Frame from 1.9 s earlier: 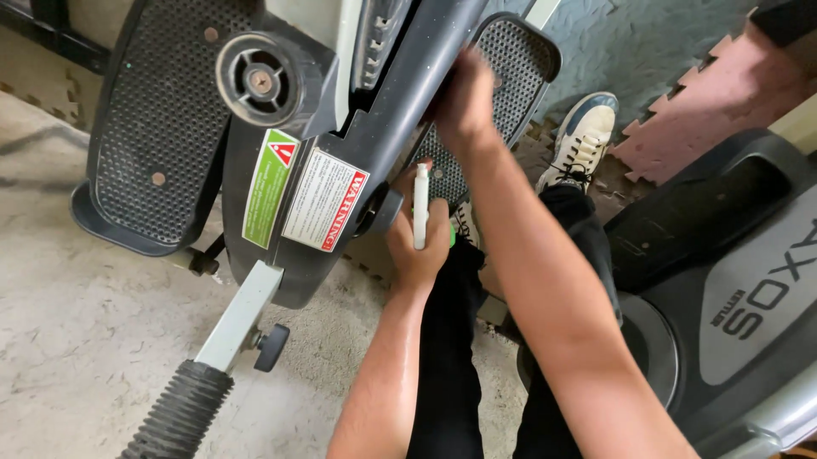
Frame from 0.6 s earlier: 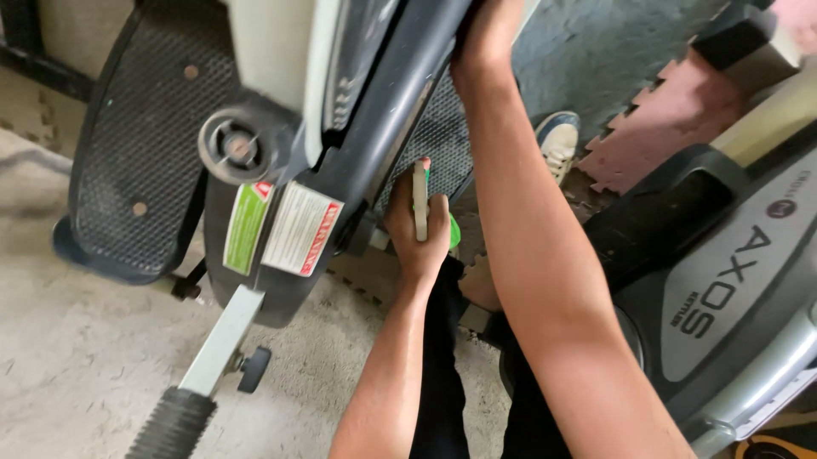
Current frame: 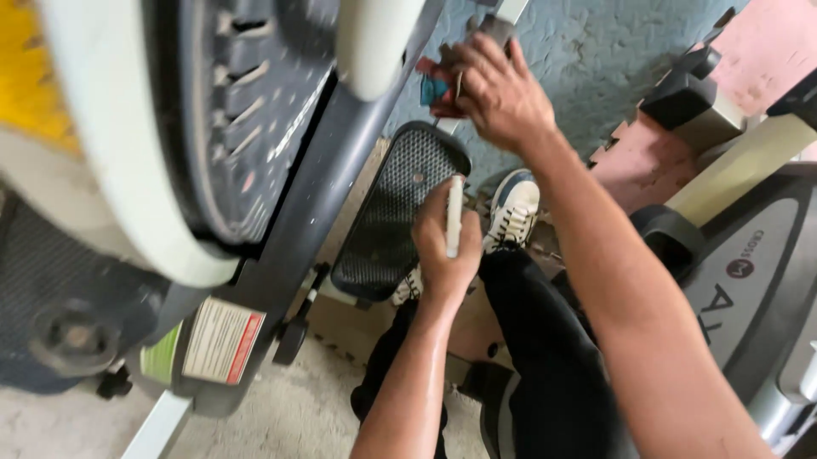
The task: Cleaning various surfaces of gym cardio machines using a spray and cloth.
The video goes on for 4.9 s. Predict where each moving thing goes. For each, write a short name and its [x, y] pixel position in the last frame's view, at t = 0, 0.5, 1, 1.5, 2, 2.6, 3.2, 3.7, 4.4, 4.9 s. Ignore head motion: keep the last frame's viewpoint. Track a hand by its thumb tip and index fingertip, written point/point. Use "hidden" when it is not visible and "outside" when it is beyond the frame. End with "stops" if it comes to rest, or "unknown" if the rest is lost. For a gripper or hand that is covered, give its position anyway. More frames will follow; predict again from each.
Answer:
green spray bottle with white trigger head: [453, 223] [466, 173] [459, 167] [477, 154] [528, 113] [512, 98] [517, 166] [541, 175] outside outside
red, teal and brown cleaning cloth: [449, 77] [448, 81] [464, 24] outside outside outside outside outside outside hidden
left hand: [464, 210]/[458, 178] [477, 161]/[472, 130] [464, 153]/[459, 117] [486, 140]/[481, 101] [541, 103]/[538, 58] [527, 65]/[526, 18] [528, 142]/[529, 98] [550, 142]/[565, 80] outside outside
right hand: [461, 96]/[459, 60] [465, 93]/[465, 69] [480, 60]/[484, 16] outside outside outside outside outside outside unknown

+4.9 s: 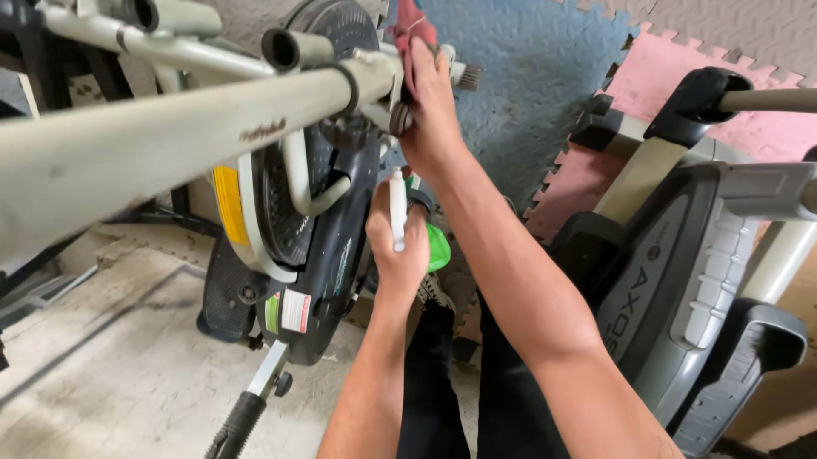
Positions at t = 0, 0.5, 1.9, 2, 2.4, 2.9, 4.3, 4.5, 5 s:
green spray bottle with white trigger head: [412, 229] [399, 262] [244, 307] [254, 308] [245, 352] [233, 382] [179, 323] [196, 305] [234, 304]
red, teal and brown cleaning cloth: [412, 41] [414, 75] hidden hidden [252, 246] [236, 227] [258, 210] [279, 197] [332, 195]
left hand: [412, 209]/[403, 172] [396, 245]/[391, 208] [242, 287]/[221, 258] [250, 293]/[235, 261] [246, 340]/[232, 316] [229, 369]/[219, 344] [177, 313]/[159, 281] [199, 300]/[181, 270] [239, 299]/[224, 268]
right hand: [415, 47]/[402, 41] [430, 65]/[409, 52] unknown

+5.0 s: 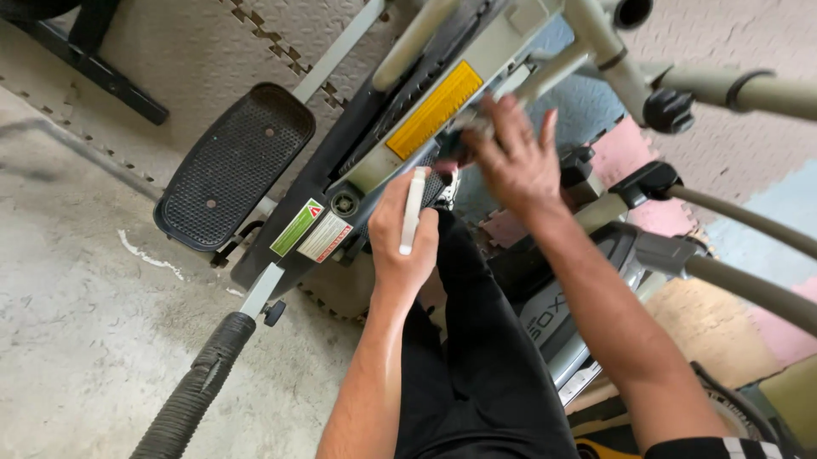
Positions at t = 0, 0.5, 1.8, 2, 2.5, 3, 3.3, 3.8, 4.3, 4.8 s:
green spray bottle with white trigger head: [415, 213] [393, 319] outside outside outside outside outside hidden hidden hidden
red, teal and brown cleaning cloth: [466, 138] [540, 174] outside [781, 104] outside outside hidden outside hidden outside
left hand: [421, 210]/[422, 171] [402, 305]/[404, 266] outside outside outside outside unknown
right hand: [489, 153]/[470, 132] [537, 188]/[552, 162] [774, 253]/outside [712, 132]/outside outside outside unknown

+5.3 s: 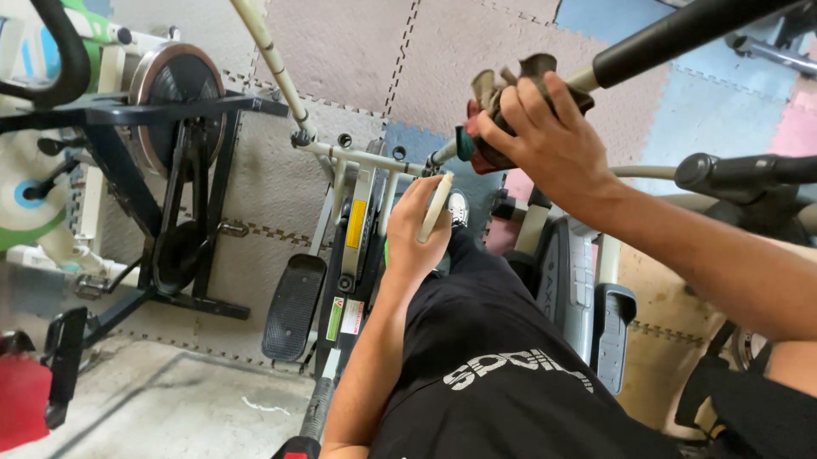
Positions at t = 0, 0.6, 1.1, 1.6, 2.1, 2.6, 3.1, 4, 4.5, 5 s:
green spray bottle with white trigger head: [426, 218] [496, 188] [559, 134] [576, 102] [562, 51] [552, 18] [525, 29] [478, 22] [519, 57] [489, 34]
red, teal and brown cleaning cloth: [511, 115] [673, 53] outside outside outside outside [449, 0] [410, 6] [446, 16] [388, 8]
left hand: [442, 212]/[445, 177] [519, 184]/[534, 147] [582, 123]/[584, 90] [597, 80]/[603, 46] [571, 39]/[566, 8] outside [515, 6]/outside [455, 17]/[433, 23] [503, 58]/[474, 67] [478, 41]/[458, 62]
right hand: [515, 132]/[485, 114] [676, 41]/[698, 12] outside outside outside outside outside [412, 2]/[388, 11] [446, 9]/[421, 20] outside/[372, 20]

